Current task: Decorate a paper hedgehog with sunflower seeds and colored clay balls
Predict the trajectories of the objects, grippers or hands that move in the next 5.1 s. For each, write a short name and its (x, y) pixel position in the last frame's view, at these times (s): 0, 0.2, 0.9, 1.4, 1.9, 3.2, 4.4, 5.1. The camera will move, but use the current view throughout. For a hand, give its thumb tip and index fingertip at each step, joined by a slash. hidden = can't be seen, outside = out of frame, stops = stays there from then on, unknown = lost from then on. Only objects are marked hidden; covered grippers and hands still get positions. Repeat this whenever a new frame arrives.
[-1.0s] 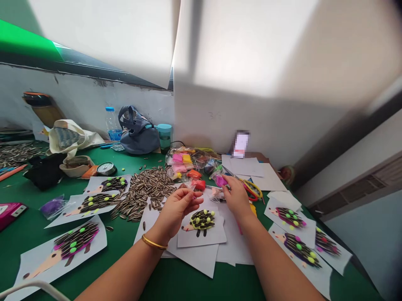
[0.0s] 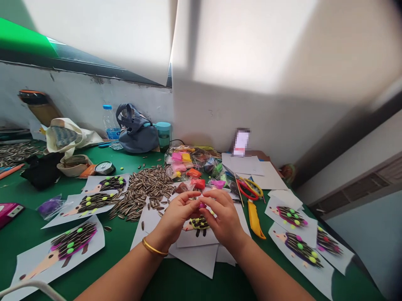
magenta clay ball: (201, 203) (203, 204) hidden hidden hidden hidden (204, 206) (216, 205)
left hand: (203, 199)/(201, 194) (201, 198)/(202, 200) (173, 183)/(198, 183) (166, 182)/(196, 181) (168, 184)/(198, 183) (173, 185)/(200, 184) (203, 203)/(206, 205) (187, 187)/(190, 194)
right hand: (205, 208)/(199, 201) (206, 206)/(202, 204) (180, 252)/(183, 201) (180, 261)/(180, 205) (179, 269)/(176, 210) (186, 236)/(186, 200) (205, 207)/(201, 204) (217, 205)/(215, 204)

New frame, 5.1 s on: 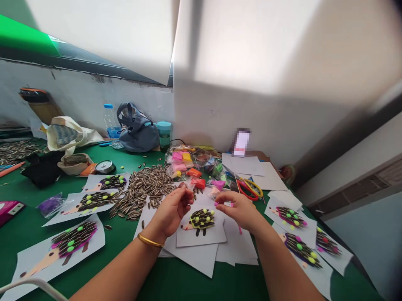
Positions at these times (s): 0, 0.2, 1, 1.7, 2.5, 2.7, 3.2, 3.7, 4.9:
magenta clay ball: (216, 205) (215, 215) (213, 218) (212, 218) (212, 218) (212, 218) (212, 218) (220, 214) (235, 224)
paper hedgehog card with yellow-green balls: (201, 222) (201, 222) (201, 222) (201, 222) (201, 222) (201, 222) (201, 222) (206, 225) (225, 234)
left hand: (187, 187)/(191, 193) (186, 186)/(187, 192) (186, 188)/(188, 192) (186, 188)/(188, 192) (184, 186)/(183, 191) (184, 186)/(183, 191) (190, 206)/(192, 205) (189, 207)/(191, 210) (195, 198)/(197, 197)
right hand: (217, 205)/(215, 203) (219, 216)/(216, 215) (216, 219)/(214, 218) (216, 220)/(214, 219) (226, 209)/(221, 209) (221, 214)/(216, 208) (218, 212)/(218, 213) (224, 205)/(224, 205) (233, 217)/(240, 223)

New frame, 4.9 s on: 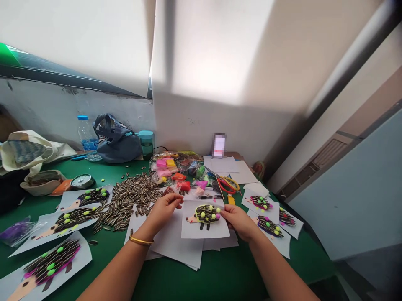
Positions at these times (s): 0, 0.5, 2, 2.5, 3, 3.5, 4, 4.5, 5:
paper hedgehog card with yellow-green balls: (205, 217) (205, 220) (301, 258) (272, 220) (260, 200) (254, 185) stops
left hand: (182, 200)/(183, 199) (186, 202)/(185, 210) (185, 200)/(185, 204) (185, 200)/(184, 203) (185, 201)/(185, 204) (185, 201)/(185, 204) (185, 202)/(187, 196) (187, 199)/(185, 192) (190, 202)/(189, 197)
right hand: (216, 211)/(223, 215) (215, 213)/(222, 219) (305, 245)/(310, 247) (279, 216)/(280, 219) (266, 195)/(267, 197) (259, 179)/(260, 178) (247, 178)/(243, 174) (191, 197)/(183, 192) (186, 208)/(183, 204)

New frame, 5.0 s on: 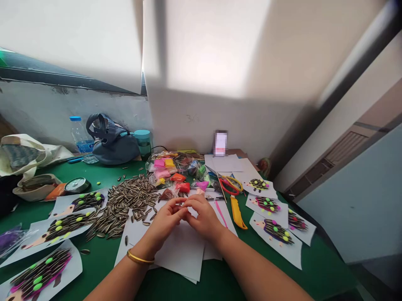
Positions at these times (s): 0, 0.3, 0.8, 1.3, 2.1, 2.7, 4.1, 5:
yellow-green clay ball: hidden hidden (214, 190) (212, 199) (203, 205) (199, 211) hidden hidden
blank white paper sheet: (181, 248) (181, 248) (182, 247) (189, 242) (195, 238) (198, 239) (192, 241) (192, 239)
left hand: (188, 207)/(188, 200) (186, 204)/(188, 200) (192, 238)/(199, 222) (200, 246)/(206, 225) (208, 247)/(209, 219) (184, 208)/(185, 211) (177, 225)/(188, 221) (178, 223)/(187, 220)
right hand: (184, 213)/(181, 209) (183, 214)/(180, 209) (215, 191)/(212, 191) (214, 201)/(212, 203) (206, 206)/(203, 207) (204, 213)/(200, 213) (216, 196)/(212, 194) (203, 193)/(203, 183)

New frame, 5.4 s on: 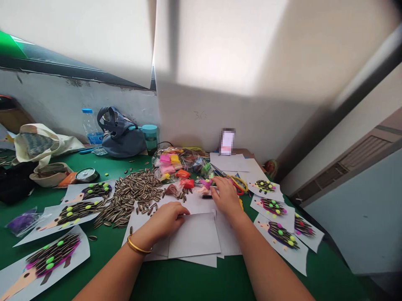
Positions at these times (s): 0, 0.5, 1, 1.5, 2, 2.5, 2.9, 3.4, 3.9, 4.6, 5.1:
blank white paper sheet: (195, 235) (192, 237) (196, 235) (194, 223) (195, 219) (191, 230) stops
black pen: (208, 196) (208, 196) (208, 196) (208, 196) (208, 196) (208, 196) (211, 197) (216, 188) (204, 205) (209, 199) (201, 230)
left hand: (181, 219)/(190, 216) (182, 220)/(189, 219) (185, 219)/(190, 218) (183, 209)/(187, 209) (179, 201)/(180, 202) (179, 212)/(177, 212) (178, 213)/(177, 212) (177, 211)/(177, 212) (172, 214)/(177, 212) stops
right hand: (212, 188)/(210, 182) (208, 212)/(210, 212) (209, 202)/(206, 204) (206, 197)/(204, 201) (209, 202)/(210, 207) (220, 193)/(218, 197) (217, 197)/(215, 198) (222, 187)/(221, 178) (208, 203)/(206, 196) (206, 194)/(206, 192) (198, 227)/(194, 223)

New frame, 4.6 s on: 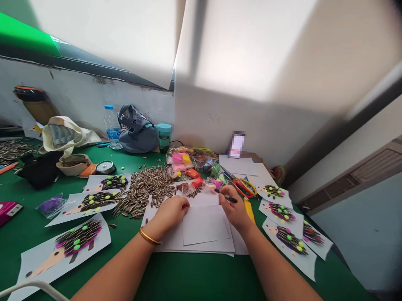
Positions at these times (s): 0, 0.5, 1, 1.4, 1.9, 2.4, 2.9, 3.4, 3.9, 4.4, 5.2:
black pen: (227, 196) (220, 225) (210, 224) (209, 225) (211, 222) (210, 227) (210, 226) (209, 226) (209, 226) (209, 226) (216, 222)
right hand: (218, 193)/(218, 191) (210, 223)/(206, 219) (199, 222)/(196, 222) (198, 224)/(195, 224) (202, 219)/(198, 218) (199, 225)/(195, 225) (199, 225)/(195, 224) (199, 225)/(195, 224) (198, 225)/(194, 224) (199, 225)/(194, 225) (206, 221)/(203, 224)

